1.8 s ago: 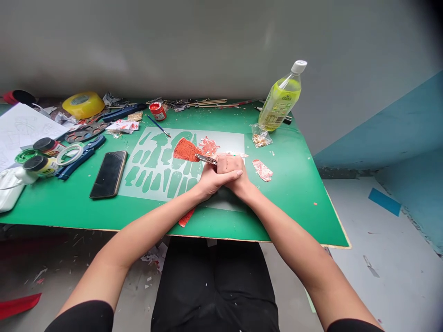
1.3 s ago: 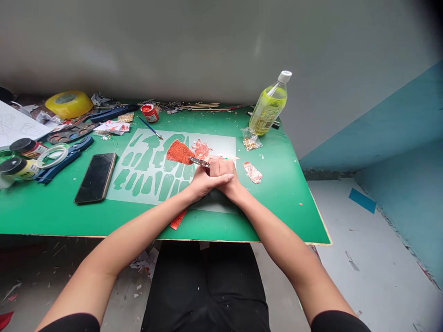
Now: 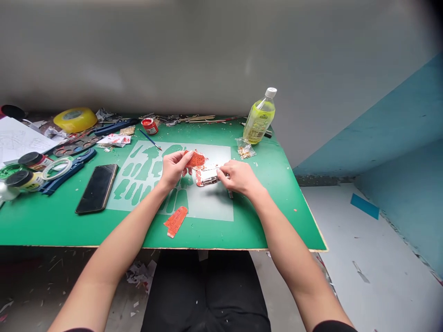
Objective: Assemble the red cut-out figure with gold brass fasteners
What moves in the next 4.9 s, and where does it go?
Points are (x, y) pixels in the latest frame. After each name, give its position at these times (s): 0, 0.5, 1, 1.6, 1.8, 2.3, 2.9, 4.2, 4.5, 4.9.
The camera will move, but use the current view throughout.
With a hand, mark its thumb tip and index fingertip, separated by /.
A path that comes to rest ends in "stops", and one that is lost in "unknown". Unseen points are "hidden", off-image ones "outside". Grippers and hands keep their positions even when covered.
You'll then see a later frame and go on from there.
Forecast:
metal hole punch pliers: (211, 179) (215, 189) stops
wide red cut-out with pale back: (196, 160) (195, 163) (197, 163) (200, 162) (198, 160) (200, 164) (205, 167) stops
green craft knife: hidden hidden (227, 161) (214, 159) (213, 160) (214, 161) (219, 161) stops
left hand: (197, 153)/(194, 164) (197, 156)/(197, 155) (202, 170)/(204, 156) (206, 162)/(207, 168) (208, 166)/(207, 165) (205, 166)/(205, 167) (208, 168)/(210, 163) (209, 170)/(211, 164) (209, 170)/(211, 163) (208, 166)/(208, 159)
right hand: (217, 172)/(223, 183) (223, 165)/(226, 167) (230, 165)/(231, 168) (215, 161)/(217, 165) (215, 163)/(216, 166) (215, 163)/(216, 166) (211, 165)/(224, 172) (211, 166)/(220, 174) (212, 163)/(221, 172) (212, 164)/(213, 168)

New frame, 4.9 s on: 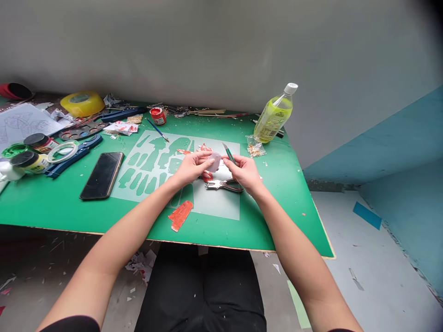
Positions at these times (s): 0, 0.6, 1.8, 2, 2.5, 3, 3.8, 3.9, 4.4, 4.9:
green craft knife: (230, 156) (232, 154) (234, 153) (234, 153) (233, 155) (234, 157) (307, 170) (292, 178) (276, 173) (255, 171)
left hand: (217, 161)/(216, 154) (216, 163)/(218, 154) (216, 164)/(218, 155) (217, 163)/(219, 156) (217, 164)/(219, 156) (217, 162)/(218, 156) (210, 154)/(209, 151) stops
right hand: (222, 160)/(221, 164) (223, 158)/(220, 158) (225, 158)/(224, 161) (225, 158)/(225, 161) (222, 161)/(222, 160) (221, 161)/(225, 168) (292, 173)/(289, 174) (284, 178)/(282, 181) (271, 178)/(267, 175) (248, 183)/(260, 179)

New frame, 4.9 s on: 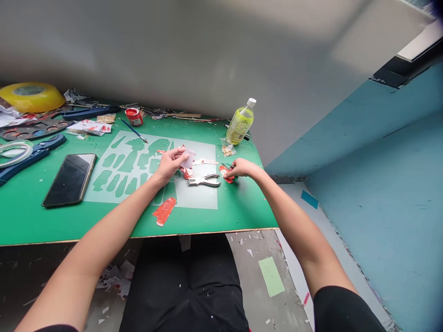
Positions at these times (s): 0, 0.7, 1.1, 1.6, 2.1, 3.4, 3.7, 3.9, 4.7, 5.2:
wide red cut-out with pale back: (187, 158) (187, 158) (188, 159) (187, 158) (187, 159) (188, 160) (187, 160) (187, 161) (192, 168) (197, 160)
green craft knife: (229, 168) (244, 167) (244, 173) (270, 164) (265, 156) (230, 154) (240, 153) (244, 154) (211, 159) (294, 181)
narrow red cut-out with red-smeared white back: (227, 173) (240, 168) (238, 175) (262, 164) (261, 158) (228, 160) (236, 156) (237, 158) (203, 160) (284, 178)
left hand: (190, 155)/(189, 152) (191, 155)/(190, 153) (190, 156)/(190, 153) (190, 155)/(190, 153) (190, 155)/(191, 153) (191, 157)/(192, 155) (191, 157)/(192, 156) (192, 159)/(192, 159) (200, 166)/(200, 165) (209, 158)/(206, 160)
right hand: (224, 178)/(233, 174) (237, 170)/(241, 174) (233, 176)/(242, 184) (258, 166)/(268, 175) (251, 155)/(264, 164) (228, 163)/(236, 162) (233, 159)/(243, 162) (235, 158)/(243, 164) (202, 160)/(203, 167) (283, 178)/(284, 186)

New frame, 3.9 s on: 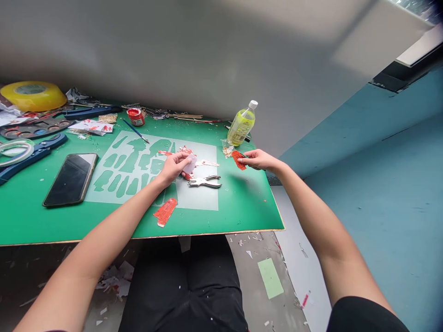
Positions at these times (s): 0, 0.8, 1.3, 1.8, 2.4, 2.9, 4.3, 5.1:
wide red cut-out with pale back: (189, 162) (194, 169) (199, 161) (185, 157) (171, 154) (171, 154) (186, 159) (190, 160)
green craft knife: (246, 156) (213, 161) (296, 184) (288, 176) (272, 157) (293, 170) (212, 162) (198, 159)
narrow red cut-out with red-smeared white back: (239, 160) (205, 161) (282, 180) (278, 175) (284, 174) (289, 172) (235, 175) (235, 175)
left hand: (193, 160)/(194, 160) (202, 167)/(201, 167) (211, 160)/(208, 162) (266, 154)/(258, 159) (172, 147)/(173, 151) (173, 148)/(175, 149) (186, 156)/(186, 154) (190, 159)/(190, 160)
right hand: (237, 160)/(244, 166) (204, 162)/(204, 168) (285, 180)/(285, 189) (278, 174)/(276, 184) (264, 166)/(268, 167) (283, 172)/(292, 180) (210, 167)/(204, 177) (200, 159)/(199, 169)

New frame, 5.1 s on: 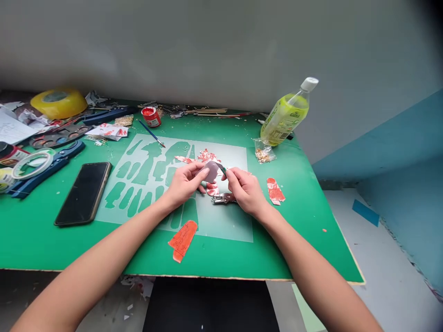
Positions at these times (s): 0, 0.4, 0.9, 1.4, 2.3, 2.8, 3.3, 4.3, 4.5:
wide red cut-out with pale back: (211, 172) (210, 176) (208, 178) (208, 179) (208, 180) (208, 182) stops
left hand: (212, 171)/(212, 170) (211, 174)/(214, 170) (211, 174)/(214, 175) (212, 175)/(214, 176) (211, 176)/(213, 178) (212, 177)/(210, 185) stops

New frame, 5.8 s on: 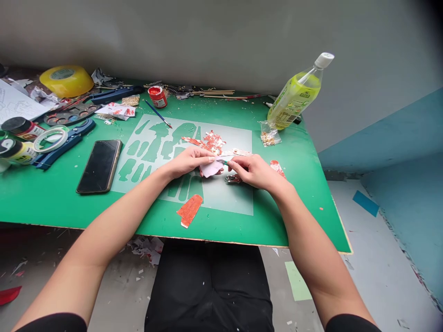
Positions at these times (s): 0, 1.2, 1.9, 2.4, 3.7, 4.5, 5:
wide red cut-out with pale back: (211, 168) (210, 169) (211, 167) (216, 158) (221, 156) stops
green craft knife: (225, 162) (224, 163) (225, 162) (226, 154) (225, 176) (225, 175) (246, 163)
left hand: (218, 161)/(221, 168) (218, 161)/(221, 167) (216, 158)/(219, 162) (218, 150)/(222, 154) (228, 152)/(232, 156) (230, 154)/(232, 159) (221, 152)/(225, 154)
right hand: (228, 164)/(231, 175) (227, 165)/(231, 176) (227, 163)/(233, 175) (228, 156)/(228, 167) (222, 149)/(222, 168) (223, 147)/(222, 168) (255, 131)/(242, 150)

